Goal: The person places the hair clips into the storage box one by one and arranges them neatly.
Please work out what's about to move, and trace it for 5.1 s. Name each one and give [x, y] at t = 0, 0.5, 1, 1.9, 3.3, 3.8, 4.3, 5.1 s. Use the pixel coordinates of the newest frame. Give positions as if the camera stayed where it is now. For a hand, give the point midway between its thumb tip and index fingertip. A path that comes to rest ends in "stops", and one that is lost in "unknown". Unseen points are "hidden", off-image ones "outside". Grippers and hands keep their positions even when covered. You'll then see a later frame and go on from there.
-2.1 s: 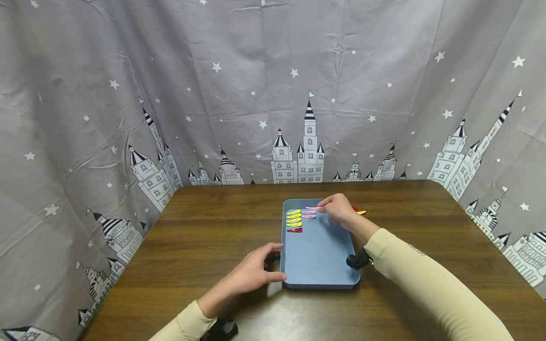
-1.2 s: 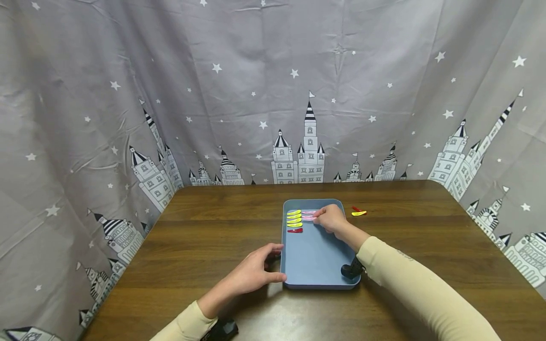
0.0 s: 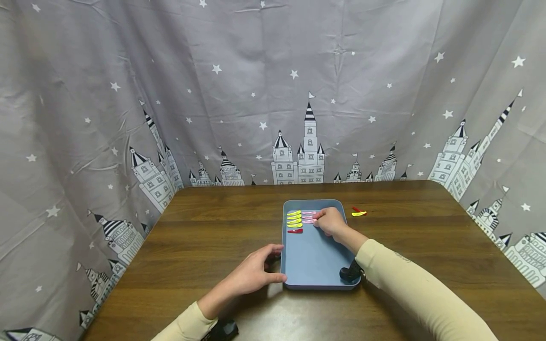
right hand: [303, 221] [303, 218] [311, 210] [336, 207] [351, 219] stops

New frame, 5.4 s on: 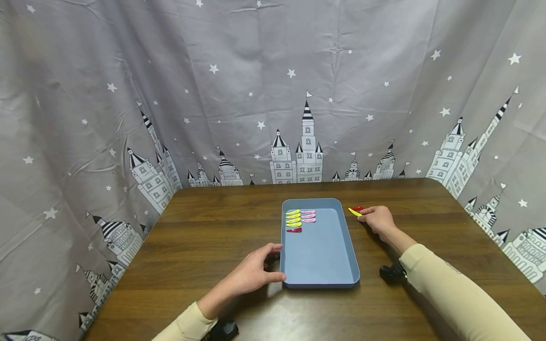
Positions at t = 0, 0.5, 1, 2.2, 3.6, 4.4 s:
yellow hair clip: [355, 212] [354, 212] [353, 213] [353, 213] [353, 213] [347, 203]
right hand: [348, 217] [348, 217] [347, 217] [346, 217] [347, 215] [342, 205]

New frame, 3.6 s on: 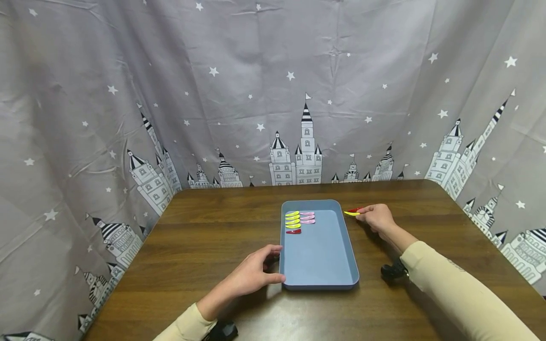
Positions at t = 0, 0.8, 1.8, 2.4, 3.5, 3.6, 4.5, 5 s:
yellow hair clip: [352, 214] [347, 204] [324, 207] [313, 213] [308, 221] stops
right hand: [346, 217] [341, 206] [318, 208] [308, 214] [303, 222] stops

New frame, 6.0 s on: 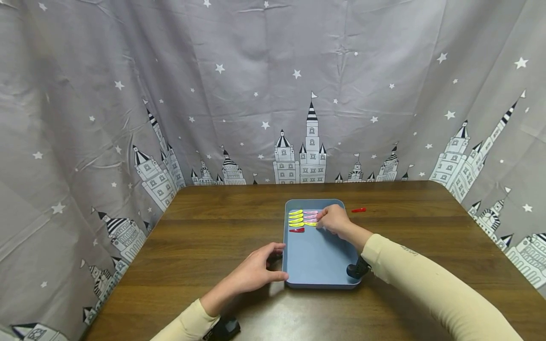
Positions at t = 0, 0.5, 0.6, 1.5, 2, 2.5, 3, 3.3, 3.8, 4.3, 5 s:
right hand: [306, 223] [306, 223] [306, 220] [330, 202] [343, 199] [350, 199] [354, 204] [354, 207] stops

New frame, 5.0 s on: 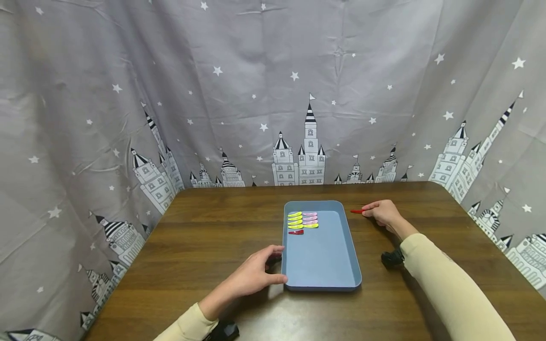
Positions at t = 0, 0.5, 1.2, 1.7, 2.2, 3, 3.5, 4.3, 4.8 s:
red hair clip: [357, 211] [358, 211] [353, 203] [348, 203] [338, 211] [323, 216] [317, 219] [313, 220] [313, 222]
right hand: [351, 211] [351, 212] [347, 205] [341, 205] [333, 212] [317, 217] [310, 220] stops

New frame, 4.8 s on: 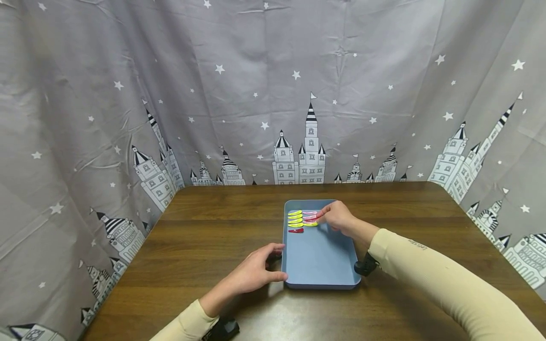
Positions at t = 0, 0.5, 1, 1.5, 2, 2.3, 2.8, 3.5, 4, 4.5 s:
left hand: [277, 258] [277, 258] [277, 259] [277, 259] [277, 258] [277, 258] [277, 258] [277, 258] [277, 259] [267, 241]
right hand: [306, 220] [307, 224] [307, 226] [307, 228] [307, 228] [307, 228] [306, 229] [306, 229] [305, 226] [326, 221]

